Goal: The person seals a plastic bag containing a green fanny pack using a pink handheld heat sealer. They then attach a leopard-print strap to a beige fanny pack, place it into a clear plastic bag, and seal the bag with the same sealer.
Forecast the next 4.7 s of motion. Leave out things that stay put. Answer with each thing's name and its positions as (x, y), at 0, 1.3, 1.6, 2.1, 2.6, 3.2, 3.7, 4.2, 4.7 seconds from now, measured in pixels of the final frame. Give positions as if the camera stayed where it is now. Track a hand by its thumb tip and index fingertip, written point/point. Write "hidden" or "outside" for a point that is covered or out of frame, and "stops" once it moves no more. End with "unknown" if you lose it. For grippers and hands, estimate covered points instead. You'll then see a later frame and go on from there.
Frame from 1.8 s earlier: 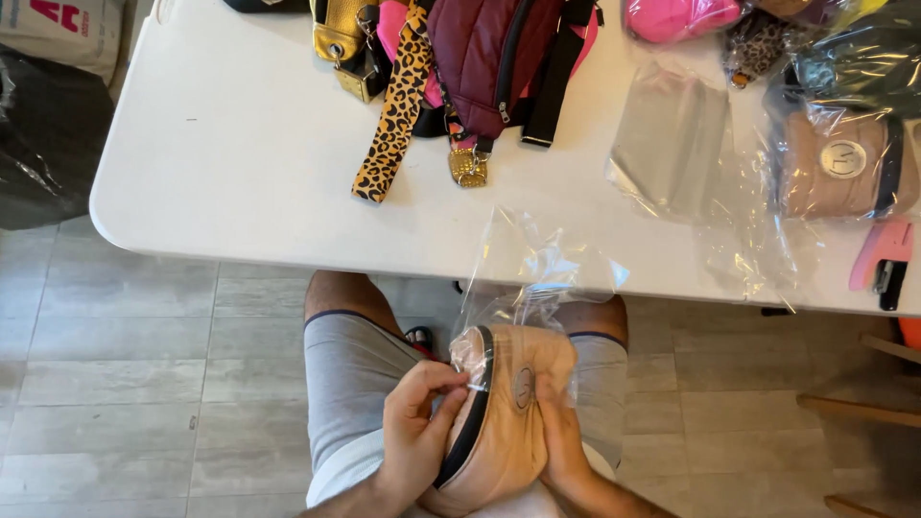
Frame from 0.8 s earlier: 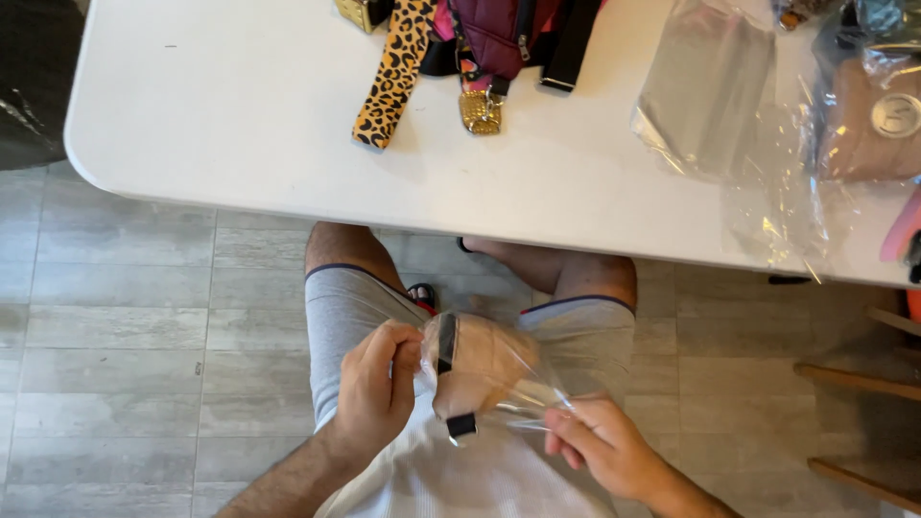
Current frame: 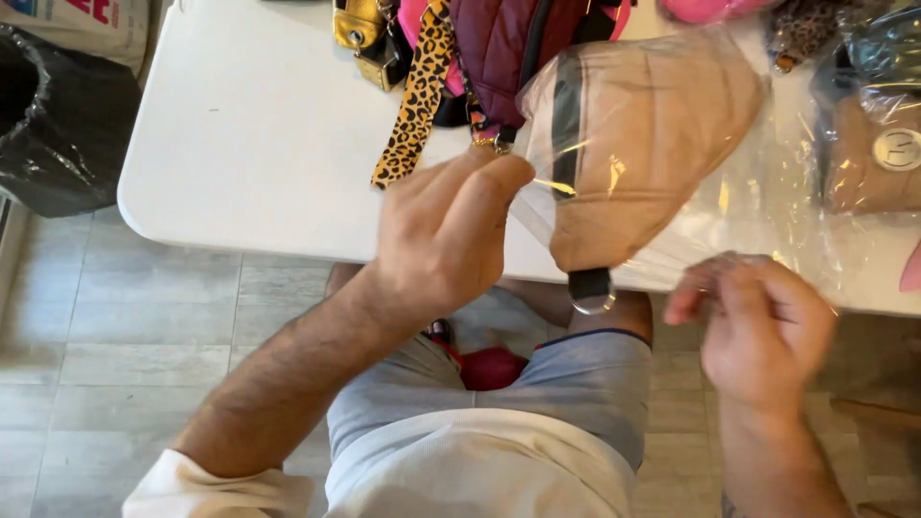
beige fanny pack: (633, 144) (606, 160) (598, 157) (609, 162) (604, 167) (606, 170) (619, 178) (629, 170) (631, 167)
clear plastic bag: (633, 155) (601, 174) (596, 171) (604, 177) (600, 182) (603, 182) (615, 191) (625, 189) (634, 187)
left hand: (498, 174)/(526, 170) (546, 271)/(559, 243) (532, 263)/(548, 252) (551, 254)/(559, 252) (542, 263)/(539, 261) (539, 263)/(538, 262) (567, 279)/(549, 274) (603, 278)/(594, 277) (605, 272)/(605, 268)
right hand: (728, 265)/(693, 276) (562, 249)/(564, 248) (544, 255)/(551, 239) (566, 300)/(580, 285) (579, 282)/(583, 265) (577, 277)/(580, 275) (623, 283)/(623, 285) (662, 298)/(677, 303) (680, 281)/(681, 287)

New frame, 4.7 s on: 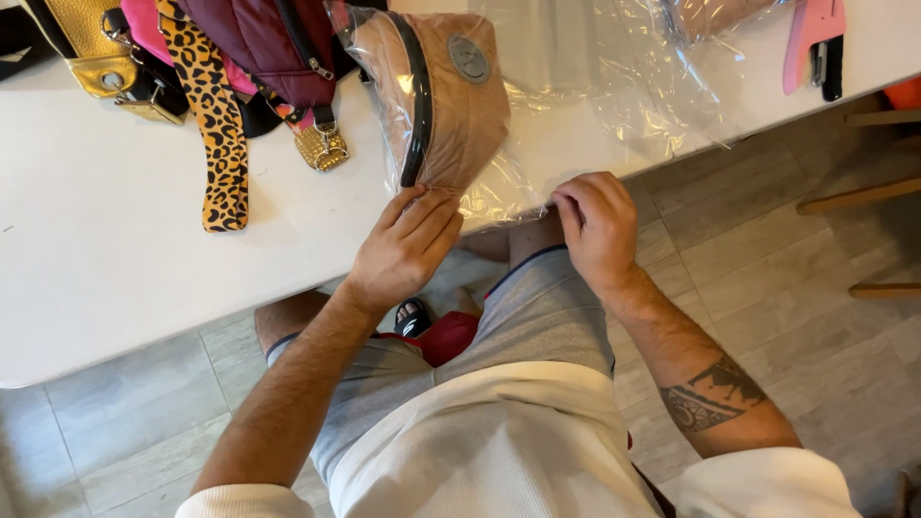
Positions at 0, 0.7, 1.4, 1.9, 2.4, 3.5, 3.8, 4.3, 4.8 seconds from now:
beige fanny pack: (439, 98) (438, 94) (456, 90) (472, 107) (474, 112) (475, 126) (479, 120) (480, 125) (491, 129)
clear plastic bag: (453, 118) (449, 117) (462, 111) (472, 123) (474, 125) (478, 138) (481, 133) (481, 136) (493, 139)
pink handheld sealer: (816, 46) (816, 46) (816, 46) (816, 46) (816, 46) (812, 24) (840, 123) (565, 289) (564, 290)
left hand: (455, 223)/(460, 217) (458, 214)/(458, 215) (465, 199)/(452, 209) (466, 212)/(447, 221) (469, 217)/(448, 221) (528, 218)/(500, 253) (529, 216)/(506, 251) (534, 222)/(534, 241) (545, 225)/(545, 239)
right hand: (551, 191)/(554, 196) (559, 181)/(565, 190) (538, 206)/(542, 207) (544, 216)/(544, 228) (536, 214)/(553, 224) (787, 46)/(862, 29) (827, 136)/(804, 124) (572, 287)/(548, 287) (561, 276)/(547, 276)

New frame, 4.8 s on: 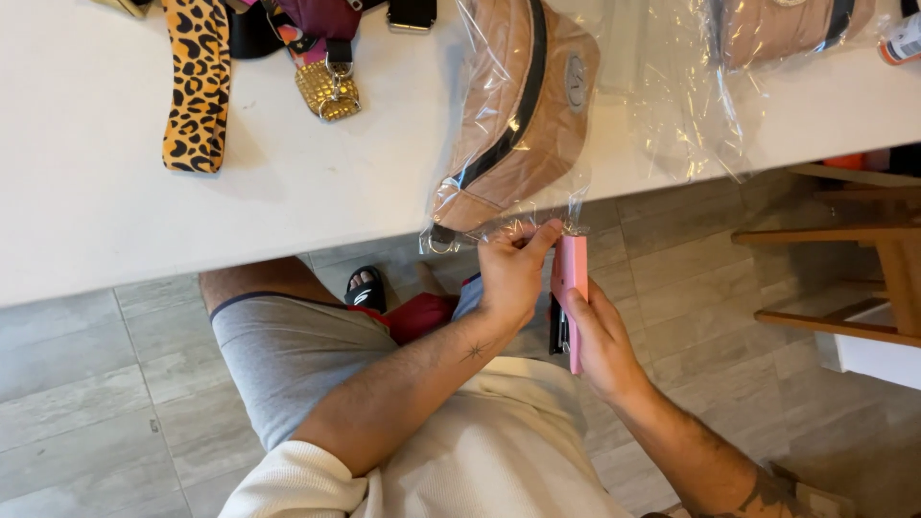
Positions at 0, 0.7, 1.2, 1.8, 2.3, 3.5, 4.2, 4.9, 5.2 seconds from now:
beige fanny pack: (521, 112) (522, 122) (526, 128) (526, 130) (522, 126) (549, 73) (518, 72) (481, 71) (472, 58)
clear plastic bag: (521, 124) (522, 133) (525, 139) (526, 141) (523, 141) (548, 81) (528, 79) (490, 84) (479, 75)
pink handheld sealer: (571, 299) (561, 300) (575, 293) (578, 287) (593, 335) (568, 282) (591, 369) (514, 288) (497, 271)
left hand: (556, 226)/(553, 240) (558, 232)/(557, 238) (565, 237)/(562, 245) (566, 234)/(563, 245) (515, 307)/(499, 283) (539, 206)/(511, 208) (540, 192)/(538, 188) (499, 228)/(486, 227) (462, 198)/(448, 203)
right hand: (574, 286)/(554, 281) (567, 290)/(562, 276) (578, 284)/(569, 270) (572, 281)/(566, 290) (572, 332)/(578, 317) (550, 257)/(561, 203) (552, 284)/(547, 247) (523, 283)/(502, 241) (513, 282)/(481, 232)

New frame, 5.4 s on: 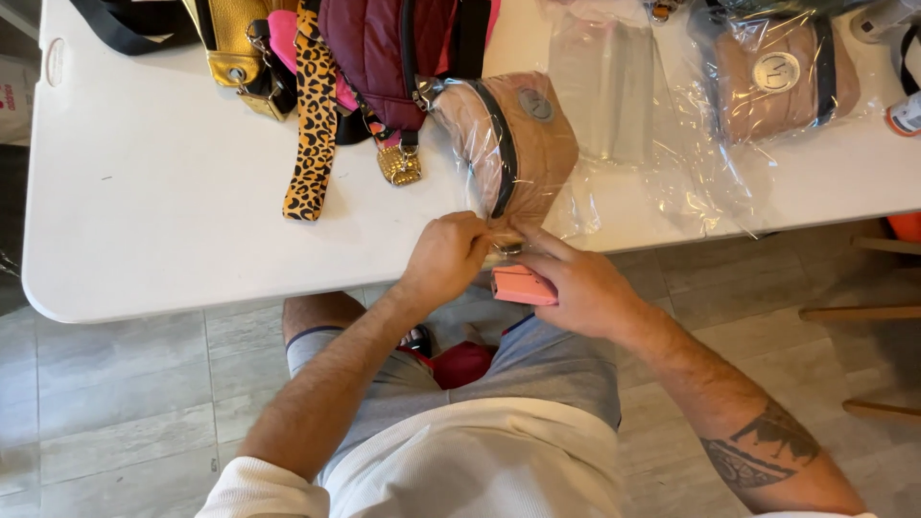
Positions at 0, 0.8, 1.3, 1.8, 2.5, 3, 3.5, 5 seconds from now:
clear plastic bag: (517, 157) (513, 156) (513, 150) (515, 144) (521, 148) (506, 143) (497, 147) (500, 156)
pink handheld sealer: (527, 285) (507, 305) (522, 289) (527, 284) (529, 303) (519, 276) (511, 276) (522, 275)
left hand: (489, 234)/(484, 246) (489, 246)/(491, 247) (492, 243)/(500, 230) (522, 230)/(501, 245) (528, 227)/(520, 234) (521, 228)/(515, 233) (501, 240)/(492, 246) (483, 249)/(482, 244)
right hand: (543, 305)/(517, 261) (517, 297)/(498, 258) (522, 277)/(516, 243) (533, 269)/(525, 233) (538, 275)/(532, 248) (530, 275)/(517, 228) (526, 286)/(508, 240) (527, 293)/(511, 248)

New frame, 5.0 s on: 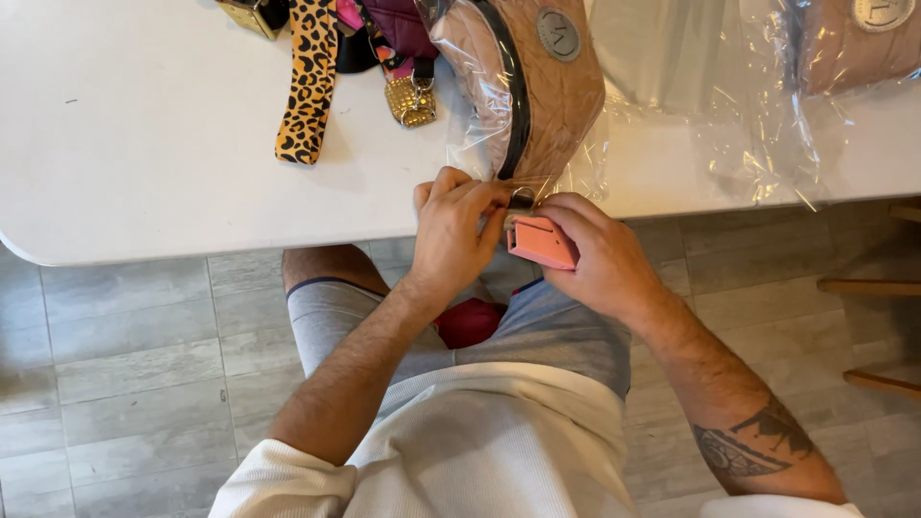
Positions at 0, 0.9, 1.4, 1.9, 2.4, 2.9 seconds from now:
beige fanny pack: (530, 83) (537, 92) (540, 97) (516, 116) (514, 119) (518, 124)
clear plastic bag: (527, 98) (533, 104) (536, 110) (517, 126) (516, 129) (518, 136)
pink handheld sealer: (544, 242) (544, 230) (547, 219) (578, 265) (541, 272) (545, 268)
left hand: (503, 210)/(501, 205) (493, 205)/(476, 208) (482, 200)/(476, 208) (496, 225)/(485, 228) (506, 233)/(497, 238) (474, 260)/(470, 240)
right hand: (547, 261)/(534, 211) (547, 259)/(538, 213) (552, 255)/(543, 212) (553, 285)/(558, 250) (513, 283)/(504, 263) (521, 276)/(513, 238)

